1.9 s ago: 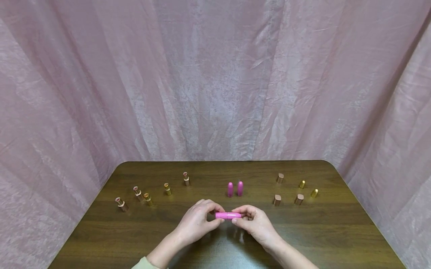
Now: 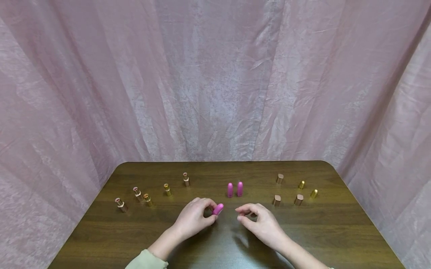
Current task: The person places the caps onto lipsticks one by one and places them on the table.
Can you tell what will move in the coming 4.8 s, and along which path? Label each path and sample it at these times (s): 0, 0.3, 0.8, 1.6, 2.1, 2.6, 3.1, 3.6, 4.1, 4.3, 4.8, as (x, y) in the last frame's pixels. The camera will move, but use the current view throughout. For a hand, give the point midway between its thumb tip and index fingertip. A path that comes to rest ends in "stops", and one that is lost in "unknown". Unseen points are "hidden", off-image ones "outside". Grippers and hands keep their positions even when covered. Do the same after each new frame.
pink lipstick base: (216, 212) (212, 204) (217, 195) stops
pink lipstick cap: (220, 207) (214, 197) (218, 189) stops
gold lipstick cap: (314, 194) (314, 194) (314, 194) (314, 194) (314, 194) (314, 194) (314, 194) (314, 193) (313, 187) (311, 186) (280, 196)
left hand: (216, 213) (212, 204) (216, 195) (216, 194) (206, 205) (220, 216) (243, 228) (260, 233) (256, 232) (252, 231) (234, 225)
right hand: (235, 213) (247, 213) (257, 215) (258, 217) (278, 209) (314, 190) (315, 190) (311, 192) (309, 188) (307, 185) (277, 196)

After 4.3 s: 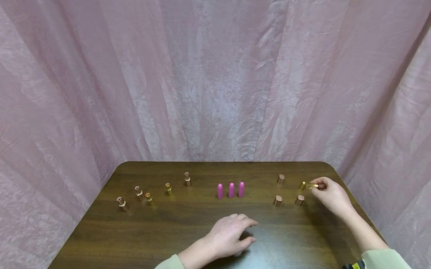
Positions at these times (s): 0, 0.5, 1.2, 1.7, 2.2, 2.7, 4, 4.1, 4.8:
gold lipstick cap: (313, 186) (283, 196) (262, 214) (260, 217) (260, 218) (259, 219) (261, 214) (261, 213) (248, 207)
gold lipstick base: (150, 199) (150, 199) (150, 199) (150, 199) (149, 199) (149, 198) (184, 205) (188, 206) (216, 208)
left hand: (254, 230) (236, 225) (187, 206) (147, 194) (148, 199) (149, 200) (181, 208) (185, 209) (213, 209)
right hand: (308, 186) (279, 196) (259, 214) (256, 218) (256, 219) (255, 220) (257, 215) (256, 213) (245, 207)

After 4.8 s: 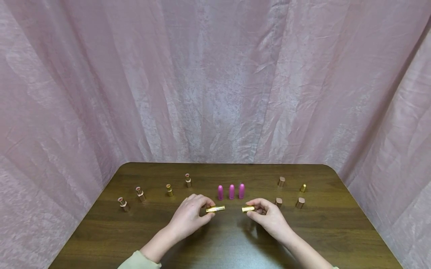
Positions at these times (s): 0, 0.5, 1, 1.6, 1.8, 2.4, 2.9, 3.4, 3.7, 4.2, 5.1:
gold lipstick cap: (248, 208) (243, 209) (239, 211) (237, 213) (238, 213) (238, 214) (236, 214) (221, 207) (211, 198) (209, 190) (208, 191)
gold lipstick base: (215, 209) (224, 211) (225, 212) (225, 213) (225, 212) (226, 213) (227, 217) (217, 212) (210, 204) (209, 196) (209, 198)
left hand: (213, 210) (221, 212) (223, 213) (225, 214) (226, 213) (227, 214) (225, 217) (217, 212) (208, 203) (208, 196) (199, 195)
right hand: (245, 209) (239, 209) (235, 212) (234, 214) (234, 214) (234, 215) (232, 215) (235, 212) (243, 214) (251, 218) (264, 213)

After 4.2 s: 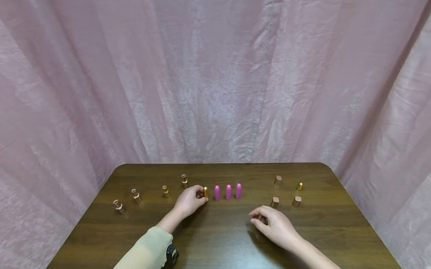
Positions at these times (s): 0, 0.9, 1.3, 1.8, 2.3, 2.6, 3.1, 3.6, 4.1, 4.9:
gold lipstick cap: (300, 186) (300, 186) (300, 186) (300, 186) (300, 186) (300, 186) (299, 187) (299, 186) (296, 178) (260, 206)
left hand: (205, 196) (195, 196) (196, 198) (214, 212) (226, 217) (236, 217) (251, 218) (258, 219) (254, 220) (234, 223)
right hand: (248, 217) (261, 213) (287, 194) (305, 187) (305, 185) (303, 184) (299, 184) (296, 185) (292, 178) (257, 206)

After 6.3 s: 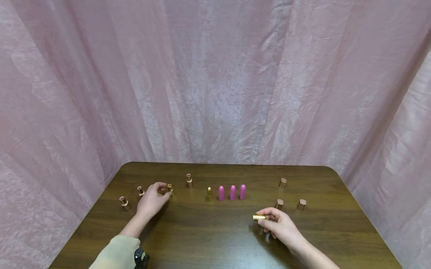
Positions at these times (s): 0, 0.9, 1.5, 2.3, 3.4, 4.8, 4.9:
gold lipstick cap: (259, 217) (258, 219) (259, 219) (260, 218) (253, 213) (246, 217) (245, 217)
gold lipstick base: (170, 190) (170, 189) (175, 195) (177, 200) (222, 212) (230, 216) (230, 216)
left hand: (167, 189) (170, 192) (173, 198) (176, 203) (218, 214) (229, 217) (229, 217)
right hand: (255, 217) (254, 220) (254, 220) (255, 217) (250, 214) (243, 217) (242, 217)

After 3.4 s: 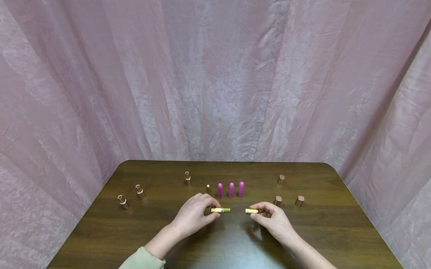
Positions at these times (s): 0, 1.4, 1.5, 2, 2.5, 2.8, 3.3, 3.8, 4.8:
gold lipstick cap: (252, 211) (244, 215) (244, 214) (242, 216) (241, 216) (240, 215) (216, 208) (195, 191) (197, 189)
gold lipstick base: (221, 210) (229, 214) (229, 214) (229, 215) (229, 215) (228, 216) (209, 212) (193, 197) (198, 195)
left hand: (217, 211) (227, 215) (228, 215) (230, 216) (230, 216) (228, 217) (209, 212) (193, 197) (196, 195)
right hand: (248, 212) (241, 214) (241, 215) (239, 217) (238, 217) (237, 215) (239, 213) (248, 217) (250, 219)

